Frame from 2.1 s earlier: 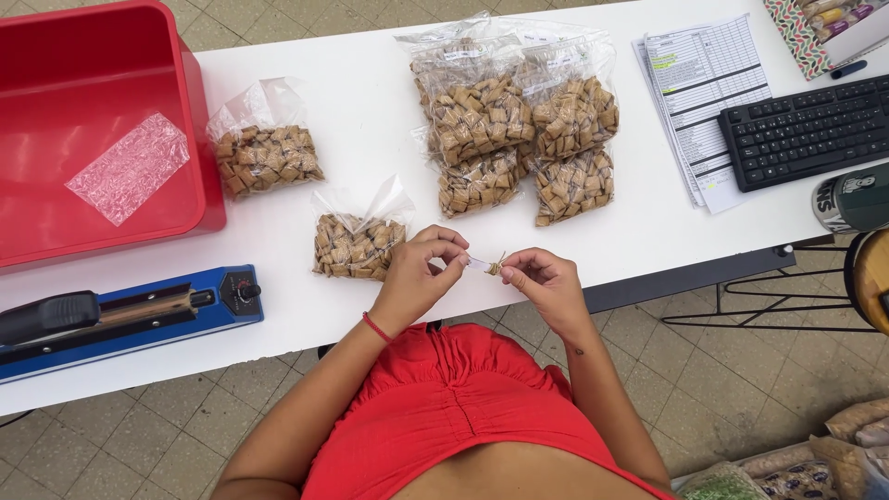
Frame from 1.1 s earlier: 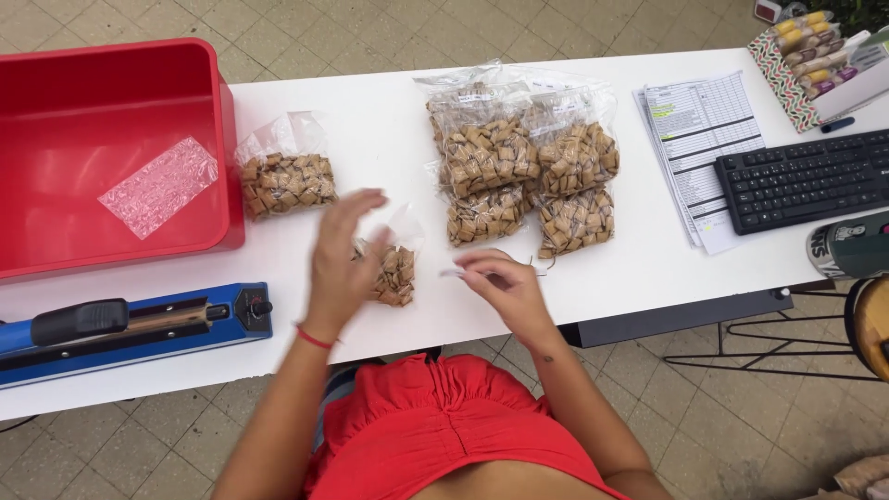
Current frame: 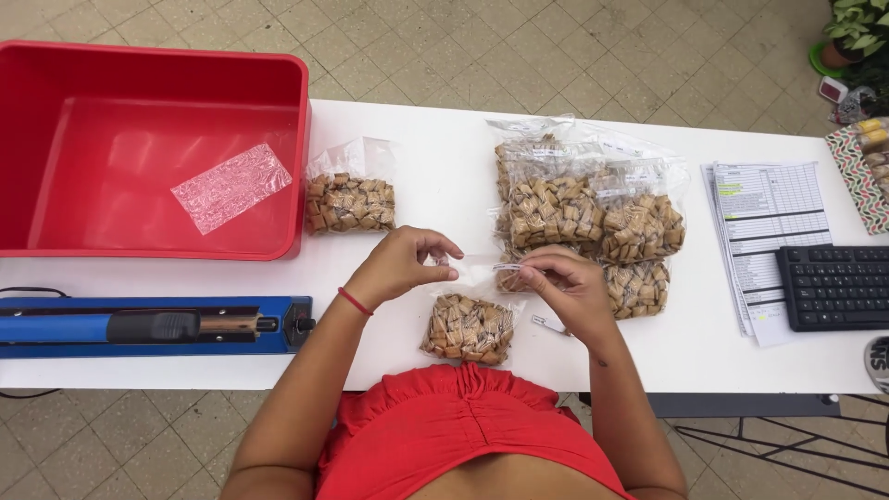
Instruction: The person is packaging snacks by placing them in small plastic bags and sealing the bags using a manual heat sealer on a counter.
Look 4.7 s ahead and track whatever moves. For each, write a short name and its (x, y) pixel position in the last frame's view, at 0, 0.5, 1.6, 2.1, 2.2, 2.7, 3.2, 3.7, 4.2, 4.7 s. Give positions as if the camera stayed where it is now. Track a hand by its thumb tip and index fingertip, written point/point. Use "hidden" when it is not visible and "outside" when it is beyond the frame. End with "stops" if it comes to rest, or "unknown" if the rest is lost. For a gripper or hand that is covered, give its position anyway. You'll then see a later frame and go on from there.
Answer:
clear bag of square snacks: (469, 317) (465, 311) (458, 322) (465, 321) (465, 321) (468, 318) (472, 305) (476, 301) (472, 306) (359, 346)
small white paper label: (508, 267) (501, 240) (473, 277) (475, 281) (475, 281) (477, 281) (470, 280) (474, 277) (474, 274) (354, 309)
left hand: (453, 278)/(457, 258) (446, 251)/(452, 252) (461, 283)/(454, 272) (458, 282)/(458, 283) (457, 278)/(456, 279) (455, 281)/(460, 285) (432, 271)/(441, 268) (440, 273)/(443, 248) (437, 272)/(444, 259) (350, 341)/(348, 339)
right hand: (522, 272)/(522, 270) (517, 241)/(515, 243) (497, 285)/(473, 277) (496, 284)/(493, 284) (499, 283)/(496, 283) (507, 279)/(497, 282) (518, 281)/(536, 279) (526, 277)/(528, 258) (527, 273)/(526, 260) (470, 333)/(477, 332)

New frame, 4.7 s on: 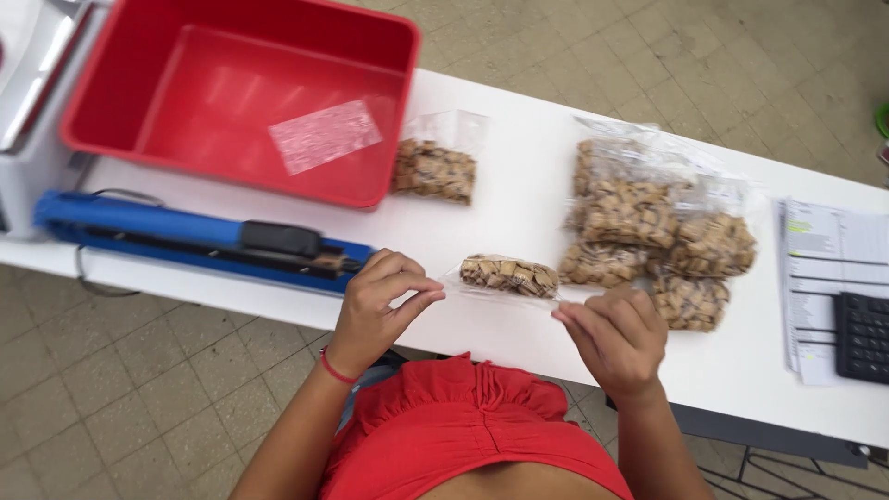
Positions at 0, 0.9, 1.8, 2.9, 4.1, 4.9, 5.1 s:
clear bag of square snacks: (507, 279) (192, 326) (235, 306) (240, 310) (238, 310) (244, 308) (227, 307)
small white paper label: (437, 266) (208, 286) (246, 265) (253, 262) (252, 264) (256, 263) (241, 263)
left hand: (441, 291)/(440, 289) (186, 299)/(223, 296) (198, 254)/(254, 280) (214, 285)/(253, 295) (218, 304)/(245, 295) (228, 311)/(247, 300) (215, 309)/(236, 298)
right hand: (557, 304)/(565, 305) (240, 269)/(247, 278) (336, 214)/(336, 220) (306, 247)/(319, 252) (303, 247)/(314, 252) (383, 274)/(394, 243) (232, 338)/(249, 265)

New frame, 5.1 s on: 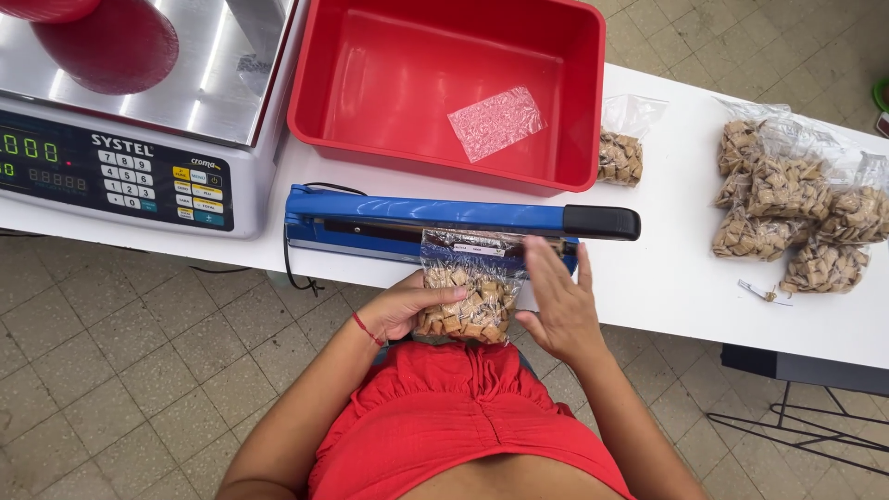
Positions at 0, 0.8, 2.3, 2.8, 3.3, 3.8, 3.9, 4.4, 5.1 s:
clear bag of square snacks: (468, 290) (463, 291) (470, 292) (474, 296) (473, 300) (515, 315) (543, 323) (686, 322) (792, 233)
small white paper label: (478, 249) (473, 249) (478, 250) (481, 250) (479, 252) (529, 278) (566, 293) (717, 294) (813, 206)
left hand: (471, 292)/(464, 282) (472, 290)/(464, 282) (463, 288)/(462, 280) (456, 290)/(463, 279) (455, 298)/(467, 278) (516, 326)/(526, 290) (552, 337)/(555, 299) (737, 343)/(729, 309) (803, 262)/(827, 187)
right hand: (514, 317)/(523, 248) (492, 313)/(496, 242) (533, 253)/(539, 214) (524, 247)/(524, 208) (514, 248)/(507, 209) (568, 282)/(565, 272) (592, 283)/(591, 275) (817, 283)/(814, 271) (833, 267)/(853, 257)

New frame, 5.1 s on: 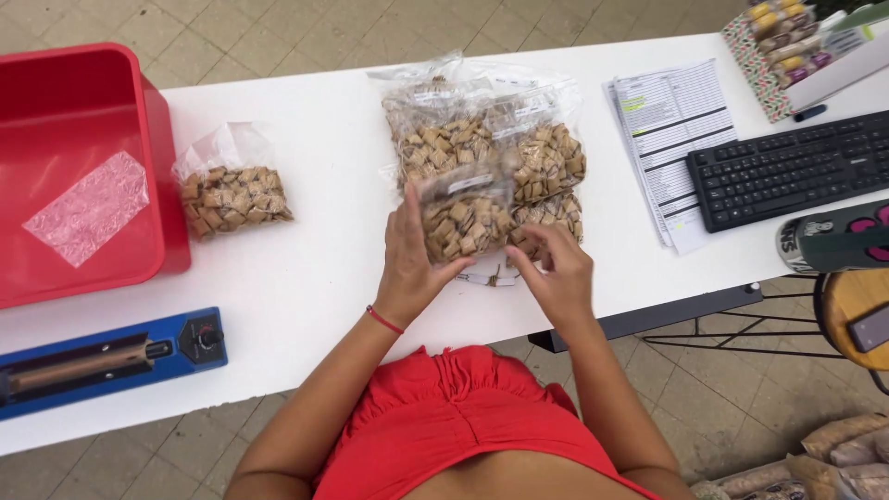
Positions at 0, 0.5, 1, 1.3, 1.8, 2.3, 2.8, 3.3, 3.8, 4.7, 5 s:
clear bag of square snacks: (465, 218) (466, 241) stops
clear bag of square snacks: (232, 189) (232, 189) (232, 189) (232, 189) (232, 189) (232, 189) (232, 189) (232, 189) (232, 189) (299, 300) (316, 351)
tied bundle of paper labels: (488, 278) (480, 301) (479, 314) (474, 319) (478, 315) (469, 307) hidden hidden hidden (414, 335) (414, 335)
small white paper label: (471, 182) (472, 211) stops
small white paper label: hidden hidden (461, 312) (456, 316) (452, 309) (439, 300) (430, 308) (383, 309) (270, 234) (302, 289) (331, 318)
left hand: (470, 254)/(408, 182) (468, 263)/(400, 212) (447, 314)/(448, 313) (445, 318)/(445, 319) (425, 311)/(426, 315) (407, 302)/(408, 302) (430, 320)/(423, 296) (372, 349)/(355, 307) (225, 475)/(230, 464) (267, 382)/(212, 309) (285, 332)/(285, 299)
right hand: (507, 247)/(523, 229) (484, 308)/(482, 301) (478, 318)/(473, 311) (473, 321)/(468, 316) (478, 316)/(474, 312) (477, 313)/(474, 306) (449, 305)/(446, 302) (402, 306)/(402, 307) (283, 237)/(291, 244) (307, 288)/(310, 282) (340, 318)/(337, 315)

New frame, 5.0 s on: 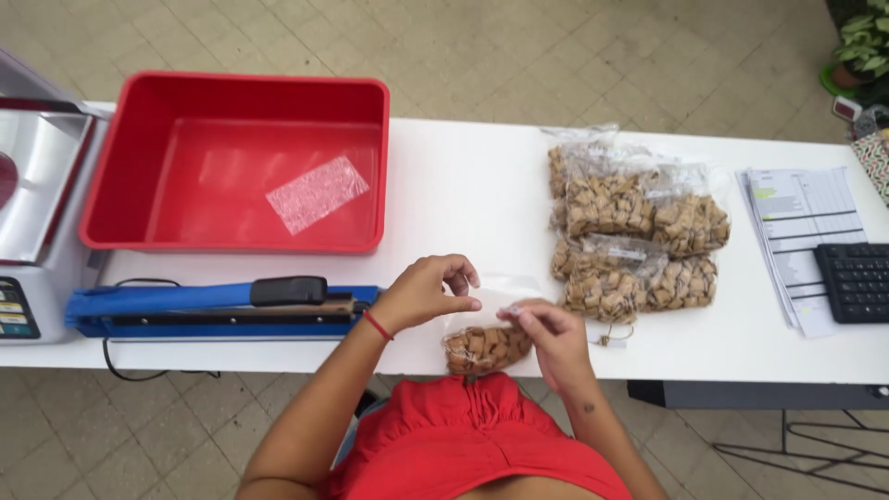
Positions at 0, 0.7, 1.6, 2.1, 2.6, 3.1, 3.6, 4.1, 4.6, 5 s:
clear bag of square snacks: (486, 337) (487, 322) (485, 316) (488, 314) (490, 312) (490, 311) (485, 302) (485, 305) (488, 303) (486, 297)
small white paper label: (508, 311) (521, 260) (500, 259) (497, 268) (505, 274) (510, 280) (500, 269) (495, 269) (492, 265) (493, 261)
left hand: (479, 311)/(476, 287) (463, 269)/(473, 274) (485, 293)/(481, 290) (497, 286)/(491, 282) (501, 280)/(496, 278) (499, 276)/(495, 274) (491, 266)/(463, 218) (483, 265)/(485, 259) (471, 264)/(479, 262) (443, 248)/(434, 249)
right hand: (518, 312)/(513, 310) (542, 269)/(536, 259) (520, 266)/(524, 270) (513, 282)/(508, 283) (517, 276)/(518, 283) (531, 261)/(508, 266) (521, 269)/(535, 245) (516, 267)/(511, 267) (514, 259)/(508, 253) (539, 245)/(555, 252)

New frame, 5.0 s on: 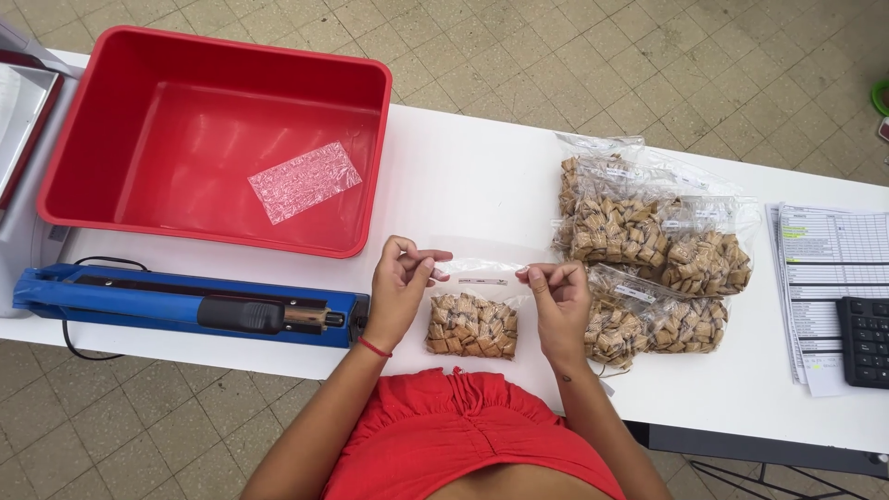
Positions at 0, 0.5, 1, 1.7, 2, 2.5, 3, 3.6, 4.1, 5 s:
clear bag of square snacks: (472, 314) (474, 312) (468, 321) (335, 366) (263, 380) (94, 430) (196, 387) (196, 374) (206, 371) (199, 375)
blue heat sealer with black-handled lever: (189, 306) (189, 306) (189, 306) (189, 306) (189, 306) (189, 306) (189, 306) (189, 306) (189, 306) (161, 313)
small white paper label: (482, 281) (482, 281) (478, 289) hidden hidden hidden (206, 346) (211, 330) (221, 330) (213, 330)
left hand: (430, 260)/(419, 261) (443, 269)/(447, 248) (431, 294)/(437, 279) (275, 370)/(281, 348) (205, 374)/(213, 361) outside/(97, 400) (179, 373)/(219, 359) (151, 323)/(209, 333) (158, 326)/(223, 337) (157, 328)/(220, 335)
right hand: (534, 269)/(551, 279) (523, 280)/(527, 259) (527, 286)/(522, 271) (417, 338)/(414, 324) (350, 366)/(338, 356) (164, 432)/(162, 424) (257, 337)/(254, 336) (248, 316)/(267, 322) (270, 317)/(290, 309) (250, 319)/(288, 311)

